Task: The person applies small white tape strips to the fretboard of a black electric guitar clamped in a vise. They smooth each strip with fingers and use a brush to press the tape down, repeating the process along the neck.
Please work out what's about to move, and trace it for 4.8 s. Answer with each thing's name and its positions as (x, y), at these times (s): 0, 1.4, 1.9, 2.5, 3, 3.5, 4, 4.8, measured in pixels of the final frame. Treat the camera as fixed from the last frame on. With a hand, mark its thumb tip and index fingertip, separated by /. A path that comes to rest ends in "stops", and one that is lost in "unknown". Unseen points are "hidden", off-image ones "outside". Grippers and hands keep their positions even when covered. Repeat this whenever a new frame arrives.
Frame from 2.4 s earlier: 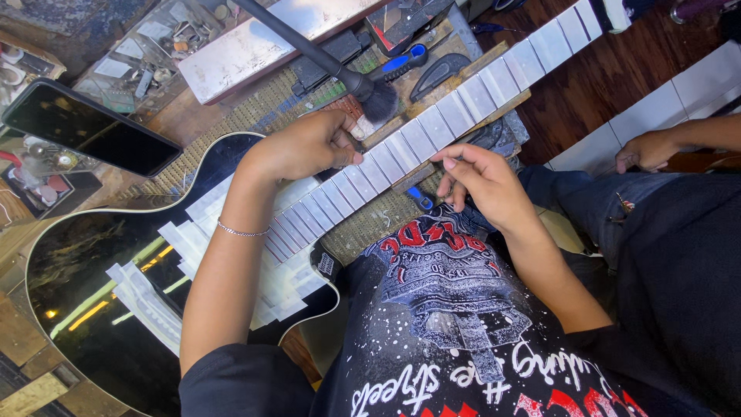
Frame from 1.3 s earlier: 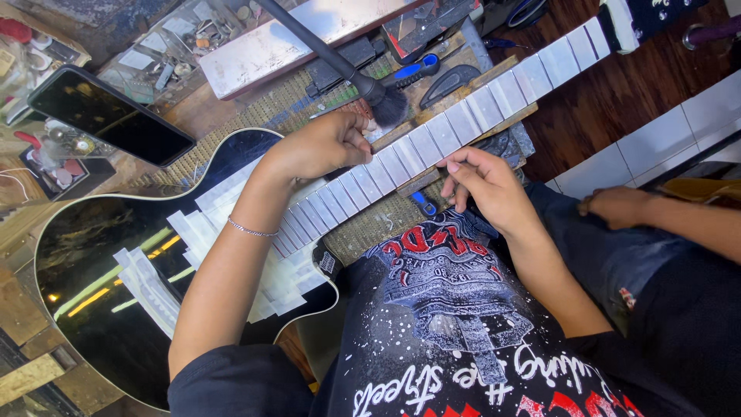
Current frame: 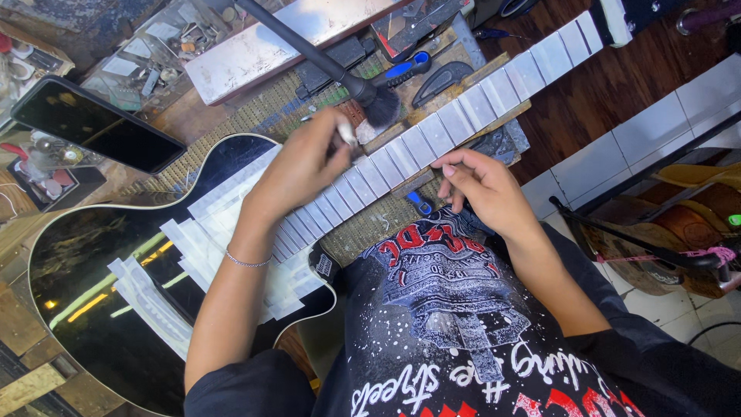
white masking tape strip: (373, 177) (391, 213) (329, 259) (279, 290) (285, 285) (296, 277) stops
left hand: (350, 155)/(350, 134) (389, 245)/(388, 242) (314, 266)/(291, 265) (258, 295)/(235, 304) (264, 299)/(238, 300) (262, 288)/(222, 275) (366, 148)/(368, 139) (376, 145)/(381, 135)
right hand: (447, 169)/(434, 166) (396, 208)/(385, 206) (339, 266)/(329, 264) (283, 293)/(272, 287) (289, 286)/(285, 274) (344, 267)/(347, 263) (424, 211)/(427, 225) (492, 155)/(468, 134)

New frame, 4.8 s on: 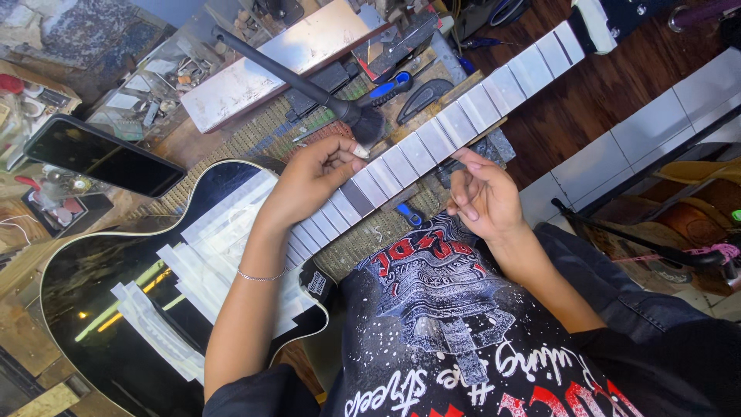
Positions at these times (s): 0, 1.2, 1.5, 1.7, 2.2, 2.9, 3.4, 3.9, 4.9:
white masking tape strip: (370, 186) (370, 186) (370, 186) (370, 186) (370, 186) (370, 186) (370, 186) (375, 185) (391, 207)
left hand: (358, 165)/(362, 155) (363, 169)/(372, 155) (359, 172)/(373, 149) (360, 169)/(371, 144) (353, 173)/(355, 164) (351, 167)/(354, 157) (342, 162)/(343, 147) (355, 174)/(349, 160) (394, 239)/(399, 238)
right hand: (473, 168)/(449, 149) (476, 178)/(452, 152) (475, 177)/(453, 150) (474, 177)/(453, 149) (470, 172)/(451, 148) (462, 168)/(445, 148) (456, 173)/(438, 171) (418, 189)/(402, 173) (403, 226)/(395, 219)

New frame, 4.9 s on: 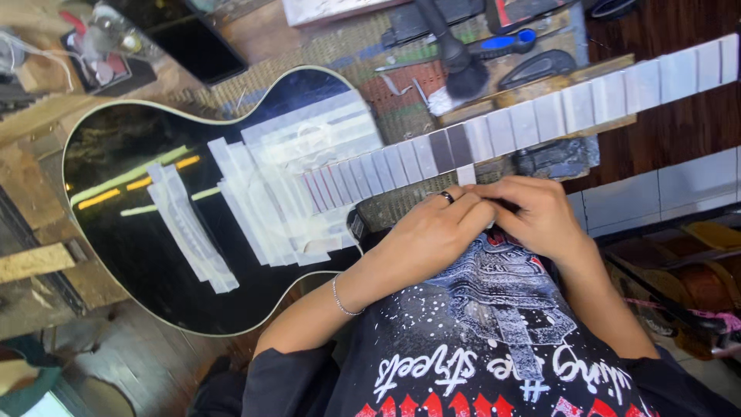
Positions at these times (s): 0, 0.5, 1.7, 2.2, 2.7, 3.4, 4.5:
white masking tape strip: (467, 178) (462, 177) (317, 232) (307, 227) (316, 228) (319, 260) (323, 257)
left hand: (476, 214)/(481, 216) (469, 213)/(471, 218) (291, 232)/(267, 240) (284, 226)/(265, 235) (297, 230)/(271, 233) (300, 264)/(274, 268) (304, 259)/(278, 252)
right hand: (479, 203)/(472, 193) (486, 206)/(482, 197) (343, 234)/(334, 222) (327, 224)/(320, 216) (339, 227)/(336, 221) (343, 255)/(341, 250) (345, 248)/(343, 245)

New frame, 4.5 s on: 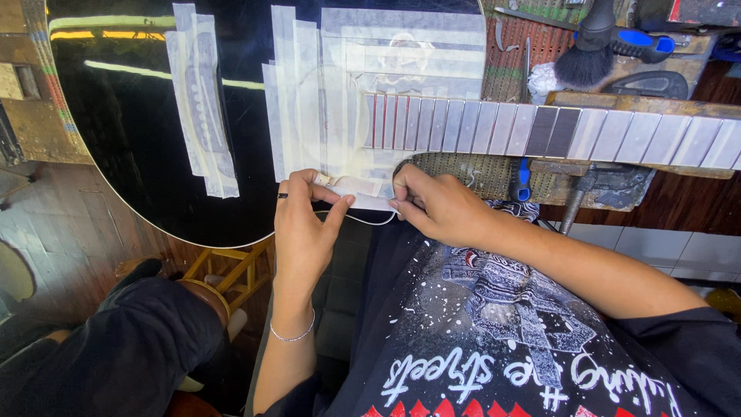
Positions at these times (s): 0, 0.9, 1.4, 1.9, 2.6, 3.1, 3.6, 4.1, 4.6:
white masking tape strip: (370, 203) (370, 203) (367, 201) (362, 194) stops
left hand: (350, 198)/(324, 180) (367, 204)/(316, 174) (345, 186)/(326, 171) (340, 193)/(336, 182) (344, 179)/(325, 181) (345, 171)/(317, 142) (360, 191)/(325, 144) (400, 205)/(347, 141) (400, 201)/(358, 142)
right hand: (401, 203)/(401, 198) (405, 203)/(407, 194) (401, 201)/(397, 195) (374, 199)/(371, 191) (380, 183)/(402, 193) (382, 176)/(409, 200) (398, 204)/(399, 194) (400, 209)/(399, 199) (403, 204)/(404, 189)

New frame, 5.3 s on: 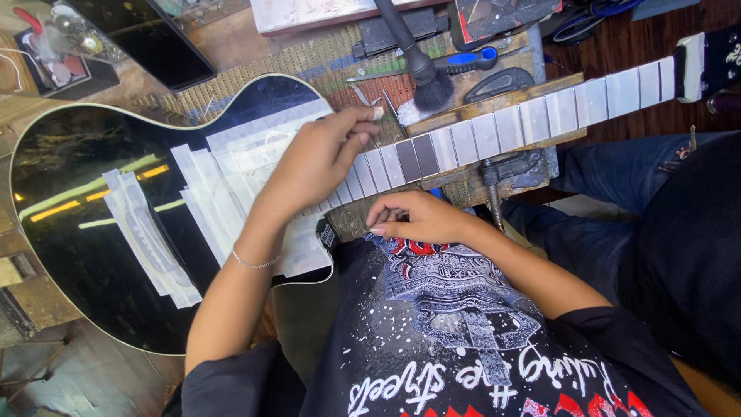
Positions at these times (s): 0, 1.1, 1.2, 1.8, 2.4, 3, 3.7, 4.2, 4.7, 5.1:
white masking tape strip: (393, 166) (393, 166) (393, 166) (393, 166) (394, 167) (398, 186) (398, 210) (398, 233) (335, 237) (297, 240)
left hand: (363, 140)/(379, 118) (386, 145)/(399, 133) (389, 142)/(400, 130) (387, 144)/(395, 123) (387, 163)/(395, 121) (389, 201)/(392, 180) (393, 236)/(394, 227) (386, 240)/(384, 234) (307, 242)/(284, 240) (273, 243)/(247, 244)
right hand: (374, 231)/(370, 227) (392, 227)/(386, 220) (392, 227)/(386, 220) (393, 228)/(387, 221) (403, 224)/(395, 217) (411, 199)/(397, 168) (412, 210)/(395, 194) (402, 224)/(398, 220) (353, 239)/(352, 238) (315, 241)/(323, 245)

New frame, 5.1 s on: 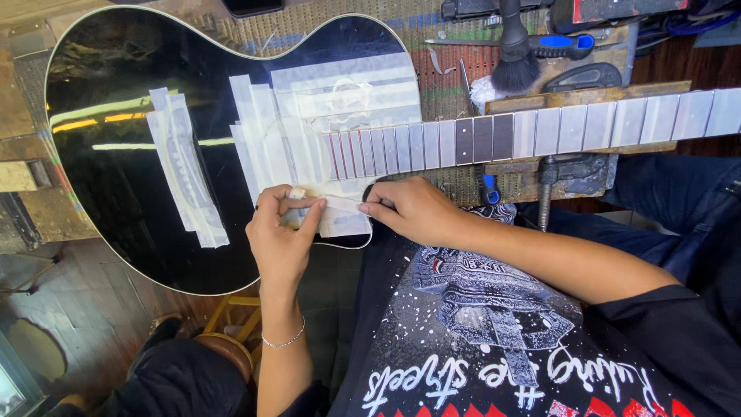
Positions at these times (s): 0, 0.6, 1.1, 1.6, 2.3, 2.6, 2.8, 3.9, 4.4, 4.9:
left hand: (323, 201)/(298, 196) (319, 192)/(296, 190) (323, 195)/(308, 191) (330, 193)/(306, 183) (316, 185)/(296, 160) (396, 121)/(397, 99) (448, 107)/(463, 99) (427, 109)/(450, 117) (433, 119)/(458, 109) (433, 119)/(459, 112)
right hand: (366, 207)/(372, 213) (371, 195)/(377, 208) (371, 202)/(372, 209) (370, 204)/(369, 208) (413, 202)/(407, 209) (437, 196)/(427, 202) (446, 198)/(434, 202) (457, 187)/(442, 186) (463, 185)/(451, 188) (463, 184)/(452, 188)

